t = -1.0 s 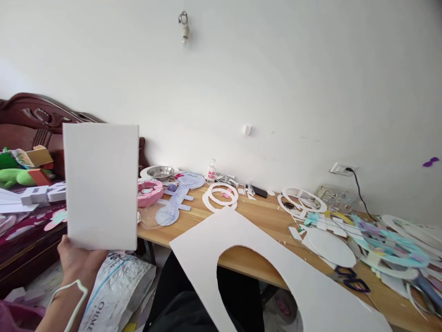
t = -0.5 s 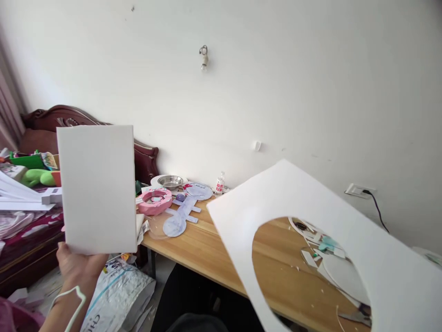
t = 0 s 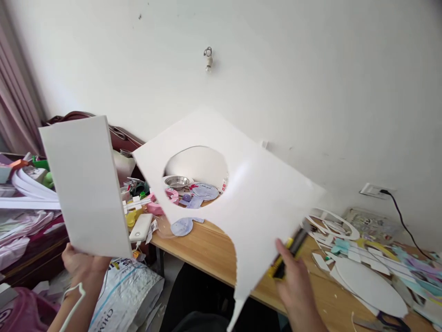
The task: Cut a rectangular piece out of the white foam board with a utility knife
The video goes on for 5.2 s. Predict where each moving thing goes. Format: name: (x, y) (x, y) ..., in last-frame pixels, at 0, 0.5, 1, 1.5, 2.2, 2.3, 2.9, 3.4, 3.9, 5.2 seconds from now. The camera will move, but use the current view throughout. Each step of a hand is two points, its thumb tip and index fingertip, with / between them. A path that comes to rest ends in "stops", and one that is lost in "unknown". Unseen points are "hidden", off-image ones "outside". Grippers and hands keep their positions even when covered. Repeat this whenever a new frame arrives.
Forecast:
rectangular white foam board: (86, 187) (82, 192) (102, 200) (216, 241) (250, 246) (249, 246) (247, 257) (246, 263) (241, 247) (234, 233)
large white foam board with oval cutouts: (242, 194) (194, 183) (188, 195) (185, 198) stops
yellow utility knife: (288, 254) (219, 228) (206, 221) (232, 237) (285, 269) (276, 262) (244, 222) (248, 224) (281, 243) (250, 227)
pair of white foam rings: (238, 210) (238, 210) (238, 210) (238, 210) (238, 210) (238, 210) (235, 210) (244, 208) (283, 226) (272, 208)
black smartphone: (277, 207) (277, 207) (277, 207) (277, 207) (277, 207) (277, 207) (277, 207) (277, 207) (277, 207) (271, 199)
left hand: (78, 241)/(95, 227) (80, 239)/(84, 225) (95, 242)/(97, 230) (165, 240)/(176, 237) (222, 225)/(219, 215) (224, 221)/(224, 213) (232, 244)/(237, 233) (229, 242)/(239, 240) (223, 233)/(230, 230) (243, 225)/(250, 225)
right hand: (287, 246)/(279, 241) (217, 216)/(218, 221) (206, 212)/(204, 214) (234, 233)/(231, 234) (278, 270)/(277, 266) (272, 262)/(268, 258) (241, 224)/(240, 220) (246, 228)/(242, 223) (283, 246)/(278, 240) (272, 204)/(273, 202)

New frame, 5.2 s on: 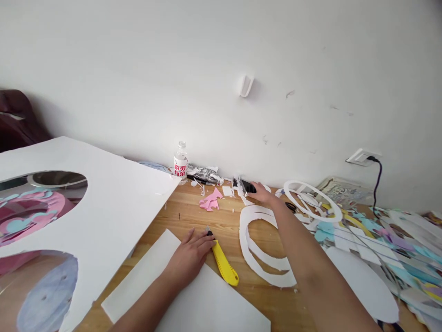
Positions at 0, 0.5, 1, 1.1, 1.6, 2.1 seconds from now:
black smartphone: (249, 187) (258, 195) (261, 198) stops
small glue tube covered in foam scraps: (240, 187) (240, 187) (240, 187) (248, 189) (248, 184) (223, 181)
right hand: (247, 190)/(248, 185) (258, 194)/(259, 189) (254, 191)/(256, 188) (249, 190)/(251, 188) (234, 193)/(239, 189) (222, 187)/(225, 183)

